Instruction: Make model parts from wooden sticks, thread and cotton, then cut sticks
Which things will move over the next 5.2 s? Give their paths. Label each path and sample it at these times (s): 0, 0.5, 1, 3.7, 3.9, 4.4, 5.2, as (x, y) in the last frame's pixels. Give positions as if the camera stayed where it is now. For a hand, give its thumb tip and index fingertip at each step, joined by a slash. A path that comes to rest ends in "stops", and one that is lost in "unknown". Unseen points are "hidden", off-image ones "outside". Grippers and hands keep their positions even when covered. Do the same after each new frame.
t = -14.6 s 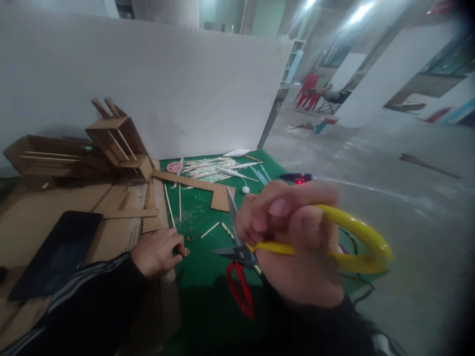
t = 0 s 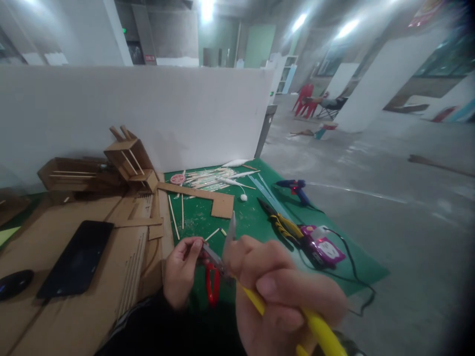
scissors with yellow and red handles: (226, 270) hidden hidden (197, 200) stops
small cardboard disc: (201, 243) (180, 240) (181, 244) hidden (173, 233) (184, 227) (191, 235)
short wooden stick: (212, 234) (212, 234) (212, 234) hidden hidden (197, 229) (200, 224)
left hand: (204, 240)/(204, 244) (180, 236)/(180, 238) (179, 239)/(177, 236) unknown

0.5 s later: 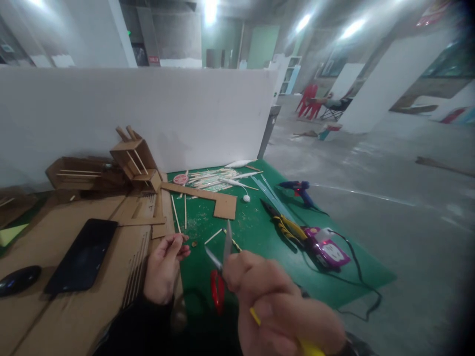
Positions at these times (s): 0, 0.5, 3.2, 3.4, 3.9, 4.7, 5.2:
small cardboard disc: (184, 239) (185, 243) hidden (177, 232) (187, 226) (195, 234) (193, 233)
short wooden stick: (213, 236) (213, 236) hidden hidden (201, 229) (203, 224) (198, 230)

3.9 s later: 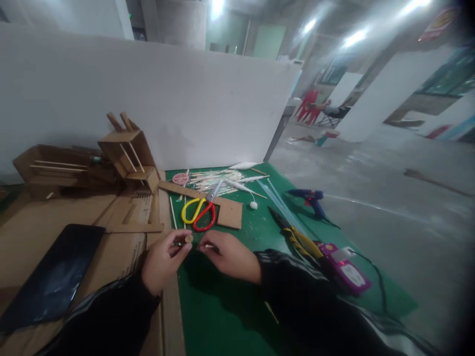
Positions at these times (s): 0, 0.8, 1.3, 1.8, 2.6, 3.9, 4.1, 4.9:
small cardboard disc: (189, 239) (197, 249) (196, 247) (196, 251) (194, 244) stops
left hand: (191, 245)/(192, 234) (196, 253)/(201, 245) (195, 251)/(199, 243) (196, 254)/(201, 246) (195, 247)/(195, 239) (194, 248)/(199, 239) (193, 248)/(200, 237) (195, 249)/(196, 238)
right hand: (201, 249)/(201, 251) (205, 246)/(205, 251) (206, 251)/(200, 257) (206, 251)/(210, 265) (208, 245)/(205, 251) (216, 242)/(209, 241) stops

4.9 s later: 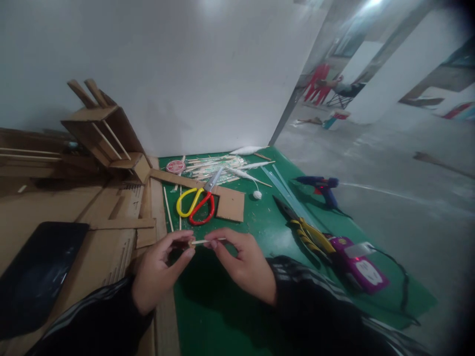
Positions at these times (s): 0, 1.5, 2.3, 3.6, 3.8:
short wooden stick: (206, 241) (198, 248) (198, 248) (199, 252) (198, 252)
left hand: (191, 248)/(192, 234) (195, 249)/(191, 246) (193, 249)/(190, 238) (192, 253)/(192, 256) (191, 253)/(193, 257)
right hand: (213, 242)/(205, 241) (205, 249)/(196, 248) (203, 251)/(201, 259) (201, 253)/(193, 250) (201, 255)/(193, 251)

